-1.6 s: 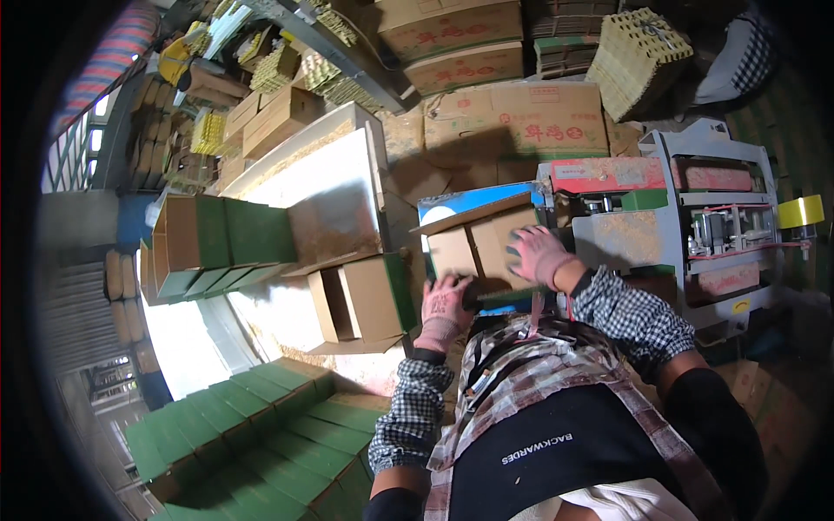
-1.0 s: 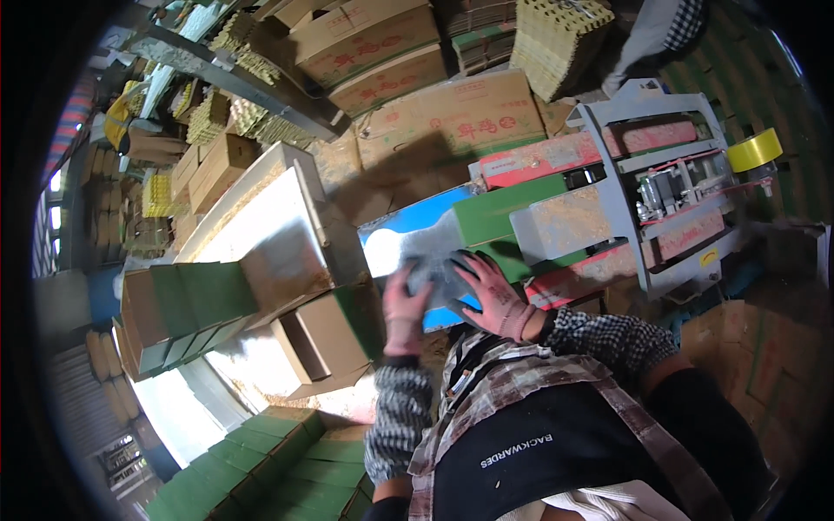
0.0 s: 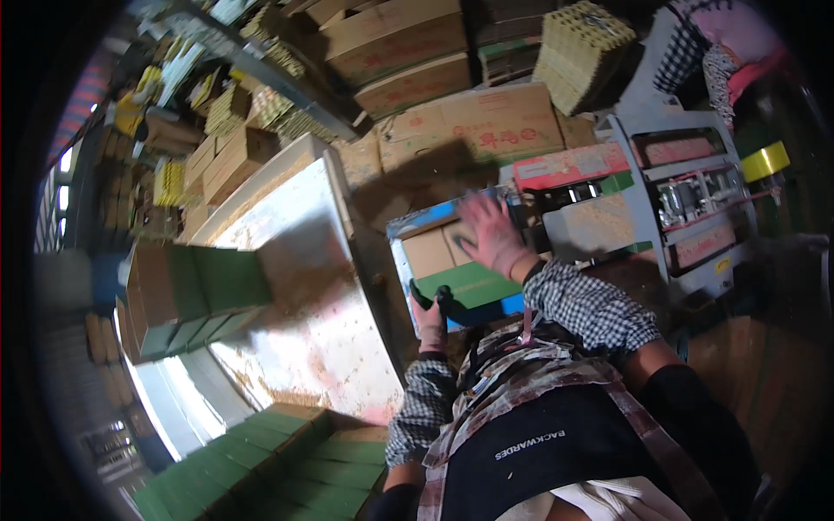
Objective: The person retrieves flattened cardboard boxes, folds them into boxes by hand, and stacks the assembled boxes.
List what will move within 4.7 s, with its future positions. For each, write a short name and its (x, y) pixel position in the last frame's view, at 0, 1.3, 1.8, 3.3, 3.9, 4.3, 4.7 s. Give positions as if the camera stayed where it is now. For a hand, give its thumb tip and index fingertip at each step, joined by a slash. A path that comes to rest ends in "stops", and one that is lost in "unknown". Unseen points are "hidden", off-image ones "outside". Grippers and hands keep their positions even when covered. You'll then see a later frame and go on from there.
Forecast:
short stack of green boxes: (195, 289) (176, 309) (233, 366) (323, 346) stops
green cardboard box: hidden hidden hidden (451, 263) (580, 215) (596, 207) hidden
green cardboard box: hidden hidden hidden hidden hidden (377, 342) (472, 261)
left hand: (440, 290)/(421, 278) (245, 313)/(255, 315) (328, 368)/(332, 368) (431, 285)/(409, 273) (339, 320)/(307, 310) (417, 338)/(402, 338) (464, 329)/(448, 292)
right hand: (465, 245)/(463, 207) (472, 283)/(466, 281) (491, 269)/(481, 264) (498, 207)/(505, 186) (527, 264)/(524, 236) (466, 292)/(457, 267) (503, 265)/(492, 244)

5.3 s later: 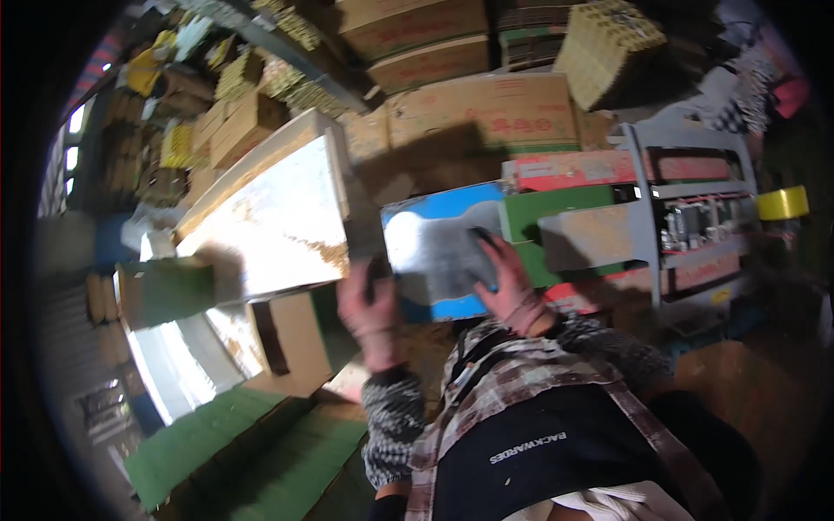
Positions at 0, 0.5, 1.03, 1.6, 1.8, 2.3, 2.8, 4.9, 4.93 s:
green cardboard box: (554, 232) (592, 223) hidden hidden hidden hidden hidden hidden hidden
green cardboard box: hidden (378, 311) (437, 270) (554, 233) (588, 230) hidden hidden hidden hidden
green cardboard box: hidden (289, 345) (289, 345) (301, 347) (305, 336) (428, 281) (504, 237) hidden hidden
left hand: (380, 285)/(361, 272) (429, 309)/(413, 295) (417, 288)/(379, 275) (320, 329)/(298, 328) (342, 317)/(327, 306) (431, 283)/(406, 253) (471, 260)/(465, 245) (233, 425)/(219, 424) (210, 436)/(195, 433)
right hand: (473, 282)/(478, 241) (459, 281)/(459, 248) (427, 246)/(420, 209) (495, 296)/(496, 259) (488, 280)/(486, 255) (444, 239)/(454, 207) (475, 295)/(477, 253) (302, 259)/(296, 243) (308, 260)/(303, 247)

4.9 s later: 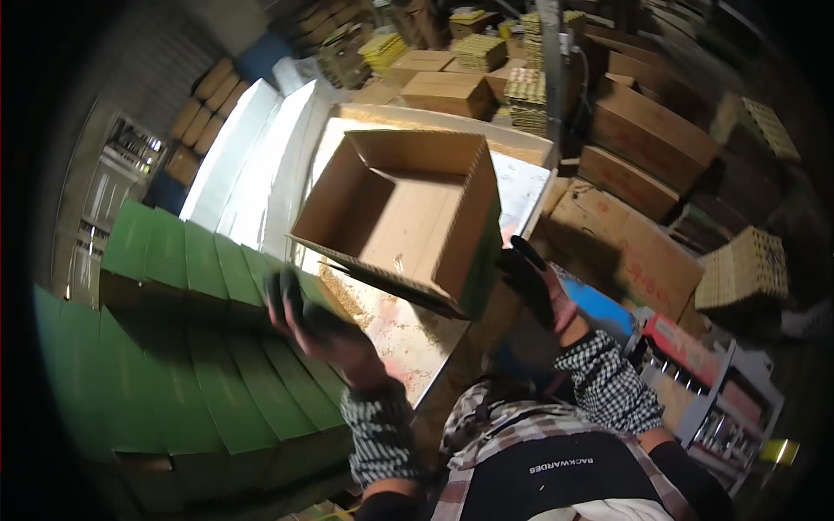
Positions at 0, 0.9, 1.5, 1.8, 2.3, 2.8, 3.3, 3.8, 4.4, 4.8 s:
green cardboard box: hidden (583, 325) (689, 379) (689, 379) hidden hidden hidden hidden hidden hidden
green cardboard box: hidden hidden hidden (476, 227) (561, 329) (660, 377) (678, 393) hidden hidden hidden
green cardboard box: hidden hidden hidden hidden (451, 261) (451, 261) (524, 312) (564, 325) (654, 381) (674, 392)
green cardboard box: hidden hidden hidden hidden hidden hidden (490, 285) (490, 285) (491, 291) (612, 351)
left hand: (322, 293)/(304, 271) (517, 329)/(508, 297) (514, 328)/(501, 311) (550, 302)/(539, 291) (516, 323)/(502, 298) (577, 330)/(584, 305) (562, 362)/(591, 320) (536, 323)/(533, 297) (468, 263)/(457, 245) (537, 376)/(554, 351)
right hand: (526, 254)/(514, 238) (630, 326)/(640, 321) (571, 333)/(606, 315) (501, 276)/(503, 256) (624, 320)/(636, 316) (605, 376)/(636, 357) (587, 342)/(606, 320) (595, 318)/(620, 294) (600, 376)/(627, 364) (584, 361)/(605, 345)

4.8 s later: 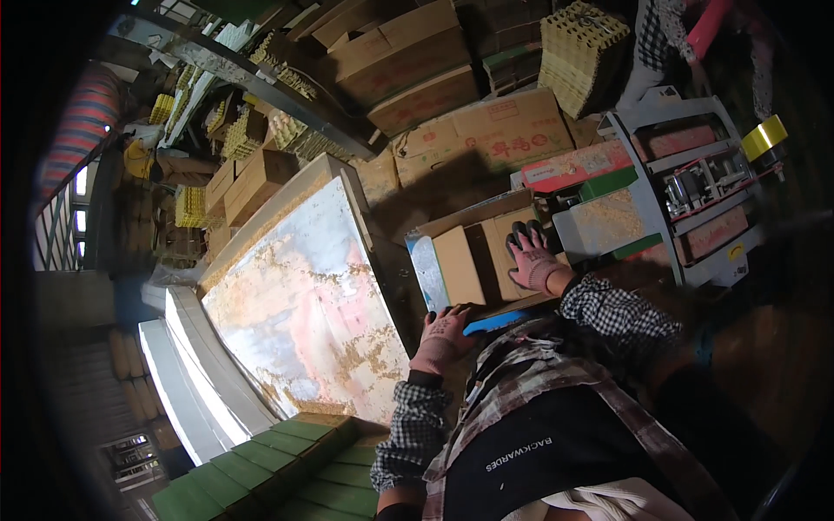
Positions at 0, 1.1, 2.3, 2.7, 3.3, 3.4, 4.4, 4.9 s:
tall stack of green boxes: (266, 452) (266, 452) outside (175, 408) (129, 384) (115, 372) (208, 331) (208, 331)
green cardboard box: hidden hidden hidden hidden hidden hidden (461, 229) (522, 238)
left hand: (476, 327)/(469, 296) (488, 442)/(476, 440) (454, 442)/(441, 437) (406, 355)/(401, 348) (171, 490)/(147, 482) unknown
right hand: (507, 273)/(511, 241) (390, 389)/(347, 372) unknown

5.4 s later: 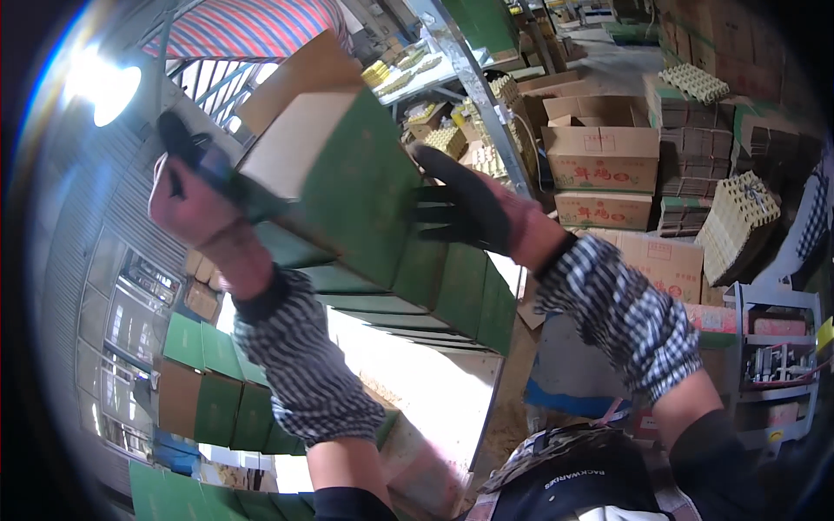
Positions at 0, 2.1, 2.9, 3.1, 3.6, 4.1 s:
green cardboard box: hidden hidden (567, 343) (590, 339) (687, 337) hidden
green cardboard box: hidden hidden (383, 228) (383, 228) (383, 228) (451, 243)
left hand: (192, 145)/(203, 132) (498, 253)/(464, 239) (547, 361)/(534, 345) (552, 366)/(541, 349) (369, 296)/(360, 270) (531, 348)/(466, 273)
right hand: (430, 167)/(411, 173) (387, 197)/(373, 198) (632, 313)/(646, 303) (596, 345)/(600, 321) (571, 303)/(574, 282) (529, 226)/(513, 209)

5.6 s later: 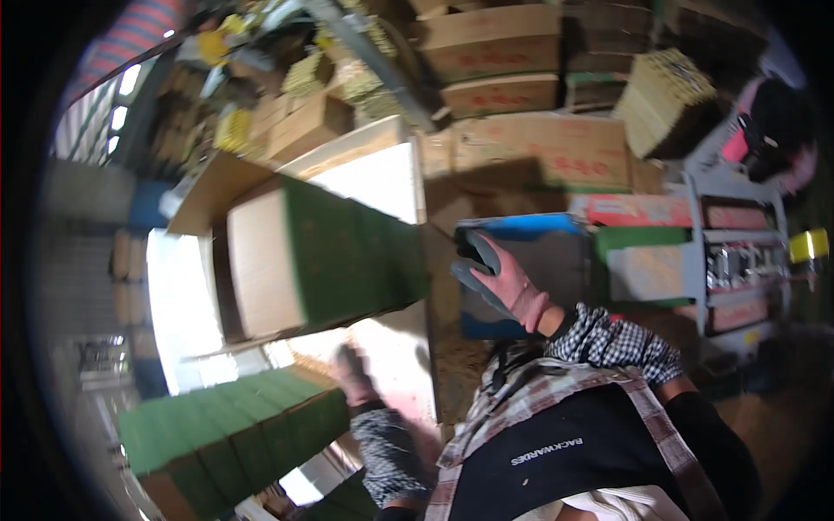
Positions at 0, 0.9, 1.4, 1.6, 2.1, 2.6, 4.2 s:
green cardboard box: (274, 258) (523, 264) (627, 267) (650, 267) hidden hidden hidden
brown and green printed box: hidden hidden (796, 132) (796, 132) (750, 199) (750, 154) (534, 271)
left hand: (353, 336)/(355, 329) (463, 280)/(449, 272) (556, 286)/(558, 272) (520, 267)/(523, 257) (702, 163)/(683, 153) (707, 111)/(710, 117) (473, 268)/(471, 262)
right hand: (473, 263)/(477, 228) (552, 221)/(562, 210) (550, 293)/(563, 265) (543, 293)/(554, 264) (627, 318)/(629, 300) (685, 322)/(688, 302) (577, 298)/(568, 290)

